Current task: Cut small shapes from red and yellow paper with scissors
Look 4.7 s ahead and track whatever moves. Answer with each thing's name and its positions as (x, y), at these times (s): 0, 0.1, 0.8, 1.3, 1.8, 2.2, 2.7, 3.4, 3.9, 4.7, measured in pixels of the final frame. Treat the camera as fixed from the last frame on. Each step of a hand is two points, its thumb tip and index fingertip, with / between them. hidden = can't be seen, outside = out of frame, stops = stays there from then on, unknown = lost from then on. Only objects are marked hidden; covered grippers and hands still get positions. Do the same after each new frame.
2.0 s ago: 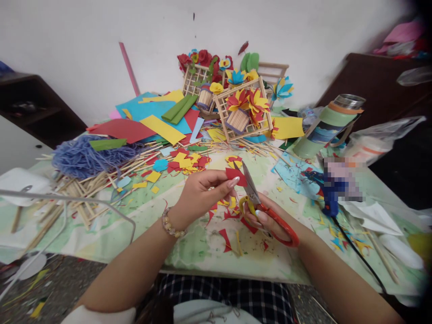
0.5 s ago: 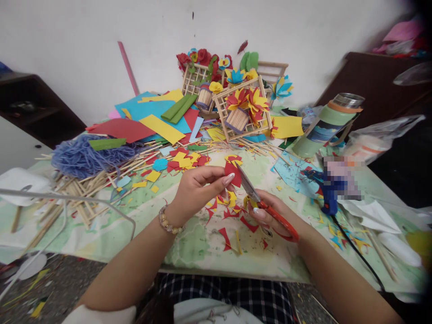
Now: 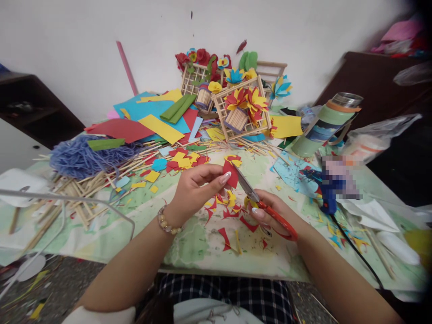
left hand: (235, 178)/(228, 178) (235, 178)/(228, 179) (230, 175)/(225, 176) (235, 179)/(228, 183) (233, 182)/(226, 179) (230, 178)/(226, 181) (237, 176)/(230, 186) (245, 180)/(234, 189) (245, 181)/(233, 190) (249, 183)/(234, 194)
right hand: (250, 213)/(255, 212) (250, 213)/(255, 212) (249, 214)/(257, 212) (253, 214)/(255, 212) (250, 217)/(255, 210) (247, 217)/(255, 208) (247, 211)/(255, 206) (254, 207)/(255, 207) stops

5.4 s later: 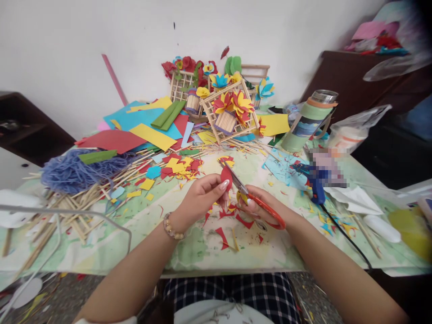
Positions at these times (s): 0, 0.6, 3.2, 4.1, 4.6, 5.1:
scissors with red and yellow handles: (251, 198) (253, 193) hidden (285, 170) stops
small red paper piece: (226, 178) (231, 184) (227, 158) hidden hidden hidden
narrow yellow paper scrap: (235, 239) (235, 239) (235, 239) (235, 239) (231, 197) hidden
left hand: (236, 182)/(225, 194) (241, 190)/(229, 202) (227, 162)/(228, 161) (237, 231)/(240, 218) (238, 212)/(238, 217) (184, 157)/(188, 155)

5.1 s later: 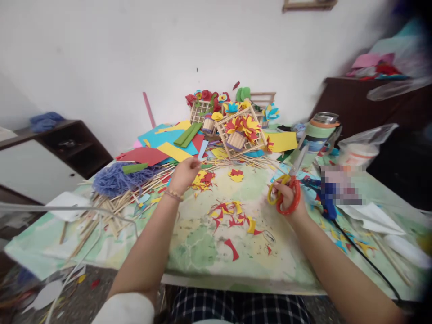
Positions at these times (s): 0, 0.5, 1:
scissors with red and yellow handles: (289, 183) (286, 185) (270, 194)
small yellow paper square: hidden (193, 176) (243, 183)
left hand: (201, 170)/(204, 168) (194, 177)/(195, 177) (246, 177)/(239, 184)
right hand: (272, 183)/(278, 186) (268, 184)/(274, 187) (258, 192)/(257, 207)

